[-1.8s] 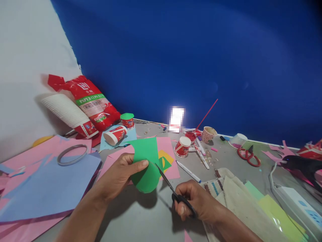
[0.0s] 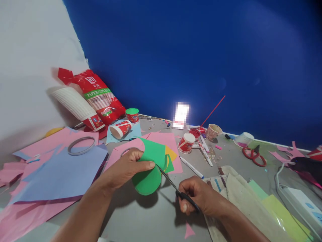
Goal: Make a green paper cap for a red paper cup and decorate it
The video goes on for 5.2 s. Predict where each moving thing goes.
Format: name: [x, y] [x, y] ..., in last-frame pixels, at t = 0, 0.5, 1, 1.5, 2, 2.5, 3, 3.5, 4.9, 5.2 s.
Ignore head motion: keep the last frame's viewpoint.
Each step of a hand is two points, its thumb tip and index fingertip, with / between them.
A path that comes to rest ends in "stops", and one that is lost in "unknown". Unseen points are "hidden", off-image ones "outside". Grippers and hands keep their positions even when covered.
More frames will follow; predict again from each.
green paper circle: [147, 178] [145, 182] [151, 166] [151, 167] [150, 169] [148, 172] [148, 174] [148, 175] [146, 177] [146, 179]
green paper offcut: [156, 151] [158, 154] [166, 143] [166, 144] [167, 147] [170, 152] [169, 155] [171, 157] [164, 167] [166, 169]
black-handled scissors: [178, 191] [177, 194] [178, 182] [177, 182] [178, 185] [178, 186] [177, 188] stops
left hand: [156, 164]/[157, 171] [156, 169]/[154, 175] [155, 159]/[155, 166] [155, 158]/[153, 170] [154, 161]/[154, 167] [154, 162]/[153, 167] [155, 159]/[147, 170] [155, 161]/[145, 172] [155, 160]/[149, 170] [155, 163]/[153, 172]
right hand: [174, 214]/[186, 206] [176, 215]/[184, 208] [179, 199]/[184, 198] [179, 199]/[183, 200] [181, 200]/[183, 200] [174, 205]/[184, 201] [173, 207]/[183, 203] [177, 204]/[182, 204] stops

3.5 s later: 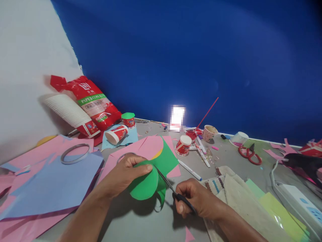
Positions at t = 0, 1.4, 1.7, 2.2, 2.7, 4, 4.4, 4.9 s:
green paper circle: [144, 182] [143, 183] [143, 185] [143, 185] [143, 184] [142, 189] [142, 191] [141, 193]
green paper offcut: [168, 161] [161, 172] [163, 173] [165, 174] [163, 175] [162, 178] [164, 179] [162, 182]
left hand: [152, 166]/[142, 178] [151, 165]/[146, 176] [152, 168]/[150, 177] [150, 165]/[147, 175] [150, 165]/[147, 174] [154, 173]/[151, 182] [154, 175]/[151, 183] [154, 178]/[149, 186]
right hand: [174, 210]/[181, 209] [176, 210]/[182, 210] [175, 210]/[181, 210] [176, 211]/[182, 210] [176, 211]/[183, 210] [174, 213]/[182, 211] [172, 214]/[182, 212] [171, 221]/[181, 214]

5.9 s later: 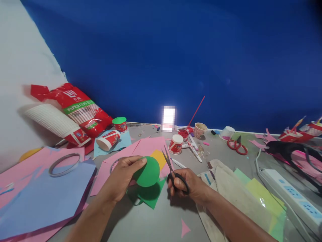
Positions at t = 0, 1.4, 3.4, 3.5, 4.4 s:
green paper circle: [147, 171] [161, 147] [176, 164] [173, 168] [153, 143]
black-handled scissors: [172, 173] [190, 153] [191, 157] [188, 160] [177, 163]
left hand: [150, 160]/[149, 168] [165, 152]/[161, 156] outside unknown
right hand: [173, 181]/[170, 189] [179, 157]/[182, 164] [180, 166]/[182, 162] [178, 168]/[180, 163] [175, 168]/[181, 174]

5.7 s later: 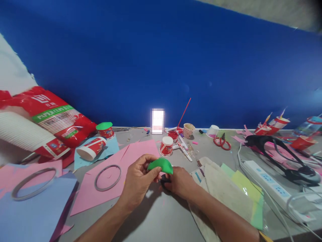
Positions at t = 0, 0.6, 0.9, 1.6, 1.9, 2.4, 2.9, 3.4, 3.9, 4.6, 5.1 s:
green paper circle: [160, 166] [160, 165] [163, 164] [165, 169] [165, 170] [166, 170] [164, 169] [164, 171] [162, 173] [164, 172] [166, 176]
left hand: [163, 166]/[158, 162] [162, 164]/[154, 168] [163, 166]/[155, 169] [166, 168]/[162, 163] [166, 171]/[165, 174] [169, 176]/[164, 173] [168, 176]/[164, 172] [167, 178]/[165, 169] [165, 180]/[164, 171] [165, 180]/[162, 172] [165, 182]/[163, 175]
right hand: [165, 186]/[165, 180] [164, 174]/[168, 166] [167, 169]/[172, 174] [167, 169]/[172, 175] [168, 170]/[173, 176] [165, 172]/[168, 175] [163, 172]/[168, 178] [163, 174]/[168, 180] [164, 178]/[170, 184] [167, 177]/[168, 174] [170, 181]/[165, 171]

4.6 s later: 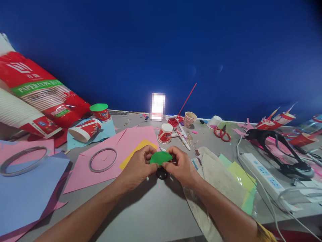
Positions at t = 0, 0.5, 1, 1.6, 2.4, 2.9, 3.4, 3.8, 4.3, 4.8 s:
green paper circle: [161, 159] [162, 162] [158, 157] [155, 154] [133, 136] [137, 139] [141, 143] [139, 143] stops
black-handled scissors: [161, 171] [161, 171] [161, 171] [161, 171] [162, 153] [157, 164] [156, 165] stops
left hand: [161, 167]/[158, 159] [162, 168]/[160, 162] [160, 163]/[161, 156] [155, 153]/[154, 150] [135, 138]/[132, 140] unknown
right hand: [163, 164]/[165, 161] [167, 168]/[162, 158] [165, 155]/[165, 151] [165, 159]/[164, 153] [161, 161]/[159, 160] [156, 172]/[161, 175] [151, 175]/[162, 177] [150, 180]/[162, 177] [150, 179]/[163, 177] [149, 182]/[164, 176]

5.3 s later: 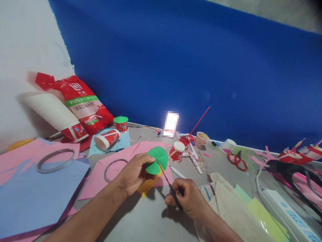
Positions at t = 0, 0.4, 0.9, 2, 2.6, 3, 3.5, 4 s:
green paper circle: [157, 160] [157, 160] [151, 153] [164, 166] [172, 176] [153, 150] [150, 150] [156, 160]
black-handled scissors: [171, 187] [170, 185] [171, 181] [167, 195] stops
left hand: [155, 160]/[152, 164] [154, 161]/[153, 167] [151, 154]/[148, 158] [168, 170]/[166, 169] [177, 179]/[173, 183] [157, 156]/[152, 156] [156, 155]/[152, 154] [160, 164]/[157, 162]
right hand: [161, 201]/[175, 198] [164, 197]/[175, 197] [169, 193]/[179, 192] [179, 174]/[174, 182] [178, 172]/[182, 182] [187, 165]/[188, 173] [188, 165]/[189, 173] [186, 167]/[187, 175]

